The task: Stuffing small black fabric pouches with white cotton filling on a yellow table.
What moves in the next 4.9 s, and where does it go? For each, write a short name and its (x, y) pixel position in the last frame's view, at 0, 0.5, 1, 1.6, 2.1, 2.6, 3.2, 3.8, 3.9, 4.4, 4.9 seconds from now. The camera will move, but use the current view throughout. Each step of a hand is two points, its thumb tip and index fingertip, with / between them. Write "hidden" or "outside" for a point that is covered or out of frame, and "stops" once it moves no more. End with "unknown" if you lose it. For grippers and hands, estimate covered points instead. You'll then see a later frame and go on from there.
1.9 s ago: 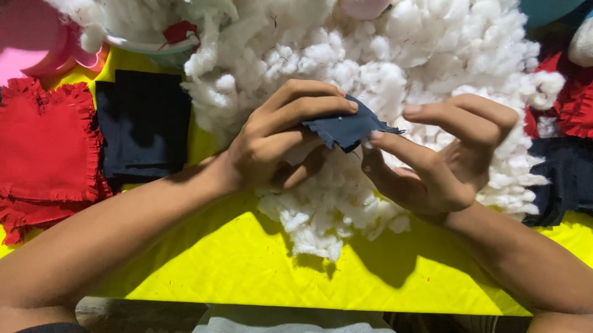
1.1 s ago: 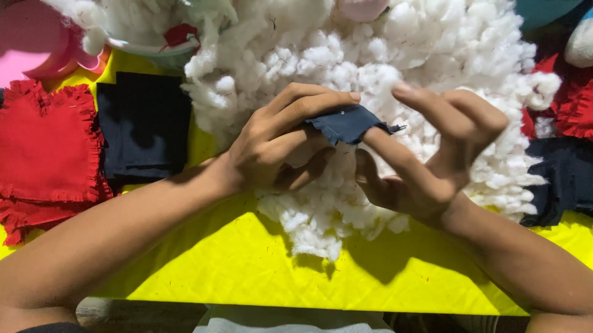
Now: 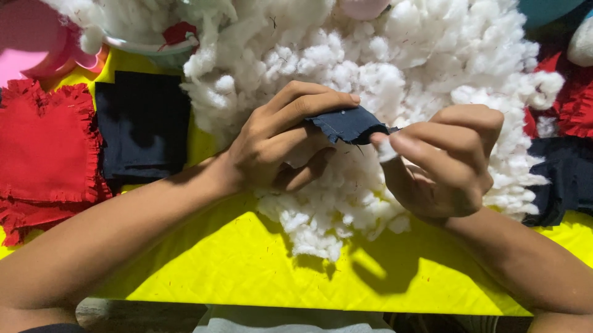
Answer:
black fabric pouch: (348, 126) (345, 122) (347, 130) (355, 132) (330, 57) (339, 57) (338, 62) (348, 61) (349, 68) (355, 120) (357, 129)
small white cotton tuft: hidden hidden hidden hidden hidden hidden (351, 98) (389, 100) (384, 116) (391, 131) hidden
left hand: (330, 141)/(323, 141) (326, 142)/(327, 143) (332, 147)/(327, 144) (331, 160)/(342, 154) (317, 120)/(318, 99) (339, 126)/(326, 73) (337, 119)/(327, 69) (335, 119)/(332, 76) (335, 125)/(336, 76) (344, 143)/(322, 141) (345, 155)/(332, 143)
right hand: (377, 136)/(398, 139) (375, 141)/(363, 133) (377, 159)/(400, 131) (362, 165)/(390, 99) (330, 137)/(337, 113) (378, 114)/(378, 96) (346, 98)/(350, 99) (393, 109)/(406, 106) (380, 113)/(397, 111) (393, 127)/(411, 123) (363, 136)/(397, 112)

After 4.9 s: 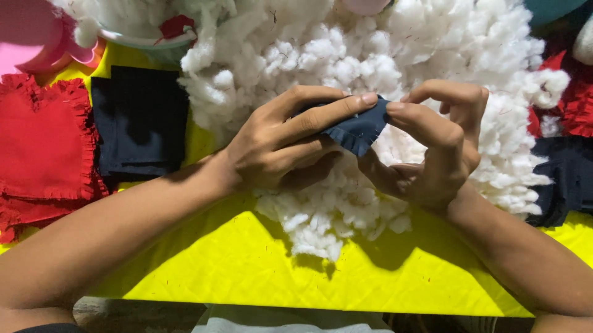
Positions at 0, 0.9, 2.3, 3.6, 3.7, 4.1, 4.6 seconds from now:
black fabric pouch: (358, 127) (354, 130) (321, 102) (330, 130) (332, 130) (332, 145) (333, 139)
left hand: (344, 153)/(331, 141) (340, 152)/(331, 139) (312, 123)/(323, 76) (328, 152)/(336, 102) (329, 156)/(337, 101) (340, 153)/(344, 111) (331, 154)/(336, 105)
right hand: (364, 135)/(399, 110) (354, 144)/(386, 93) (428, 118)/(419, 90) (399, 163)/(447, 167) (414, 181)/(448, 183) (351, 164)/(352, 157) (326, 187)/(358, 159)

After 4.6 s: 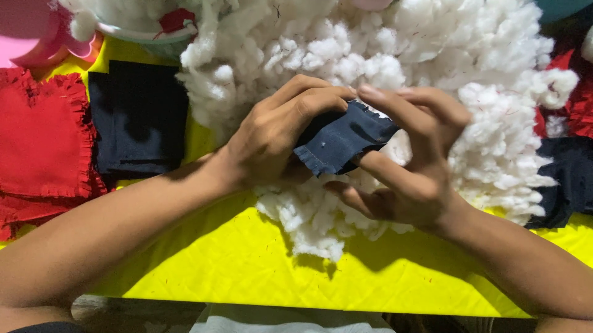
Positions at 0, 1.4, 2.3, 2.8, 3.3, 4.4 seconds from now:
black fabric pouch: (339, 139) (318, 120) (327, 160) (328, 152) (326, 147) (330, 146)
left hand: (336, 154)/(342, 104) (340, 126)/(339, 98) (345, 155)/(351, 122) (340, 151)/(349, 117) (342, 144)/(346, 114) (344, 162)/(347, 116)
right hand: (331, 187)/(364, 159) (430, 163)/(415, 120) (353, 165)/(355, 167) (347, 176)/(356, 168) (366, 147)/(357, 151) (346, 179)/(371, 143)

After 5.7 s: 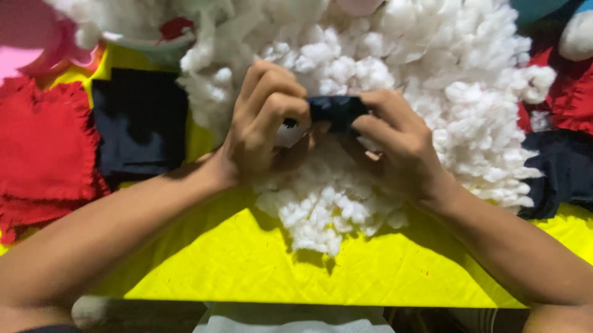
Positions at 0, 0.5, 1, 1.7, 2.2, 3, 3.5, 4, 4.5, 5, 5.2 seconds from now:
black fabric pouch: (332, 111) (288, 87) (262, 98) (262, 97) (264, 96) (327, 90) (284, 117) (297, 131) (292, 149) (300, 145) (298, 146)
small white cotton tuft: hidden hidden hidden hidden hidden hidden (348, 125) (326, 154) hidden hidden hidden
left hand: (320, 119)/(302, 118) (417, 183)/(423, 175) (510, 218)/(534, 223) (468, 212)/(473, 203) (452, 172)/(433, 184) (319, 87)/(311, 68) (284, 125)/(274, 96) (291, 120)/(296, 100) (294, 132)/(305, 113) (298, 155)/(308, 117) (296, 144)/(308, 117)
right hand: (341, 131)/(351, 128) (310, 136)/(313, 120) (289, 109)/(276, 98) (298, 108)/(277, 99) (287, 105)/(280, 93) (346, 100)/(400, 76) (334, 121)/(342, 117) (348, 163)/(352, 161) (310, 155)/(321, 149) (323, 154)/(325, 149) (321, 155)/(321, 148)

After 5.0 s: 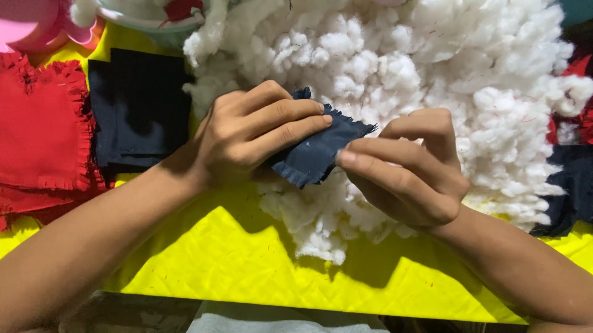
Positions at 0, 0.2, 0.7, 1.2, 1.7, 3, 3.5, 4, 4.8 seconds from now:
black fabric pouch: (315, 146) (313, 148) (314, 149) (310, 148) (315, 156) (314, 153) (309, 157) (307, 159) (319, 145)
left hand: (313, 157)/(326, 116) (312, 146)/(325, 116) (311, 137)/(326, 118) (307, 136)/(317, 118) (315, 133)/(324, 125) (299, 148)/(313, 125) (305, 149)/(321, 133) (306, 149)/(324, 135) (305, 158)/(295, 115)
right hand: (340, 159)/(343, 154) (337, 159)/(338, 151) (310, 181)/(329, 166) (310, 170)/(333, 160) (330, 189)/(333, 172) (330, 165)/(356, 160) (326, 166)/(341, 168) (331, 165)/(345, 162) (341, 158)/(380, 126)

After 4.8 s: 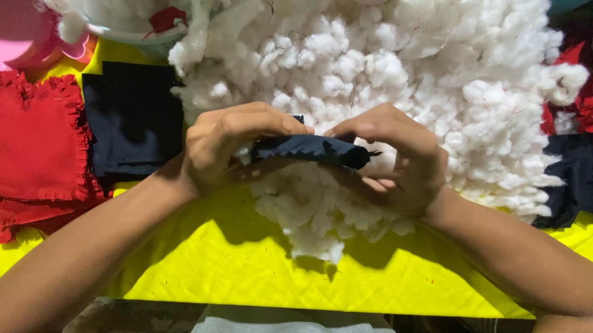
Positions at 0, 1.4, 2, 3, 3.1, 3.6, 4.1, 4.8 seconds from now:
black fabric pouch: (308, 149) (330, 73) (330, 73) (323, 110) (323, 110) (316, 108) (316, 110) (314, 104)
small white cotton tuft: hidden (301, 169) hidden (284, 164) (285, 163) (277, 152) (273, 149) (266, 143)
left hand: (295, 162)/(282, 120) (310, 171)/(301, 149) (286, 196)/(274, 160) (290, 130)/(276, 148) (292, 127)/(277, 147) (291, 129)/(274, 139) (297, 142)/(274, 136) (301, 135)/(265, 135)
right hand: (331, 160)/(364, 128) (304, 184)/(327, 142) (387, 110)/(377, 117) (352, 110)/(347, 101) (354, 112)/(356, 104) (340, 135)/(372, 76) (335, 142)/(367, 74) (374, 87)/(382, 87)

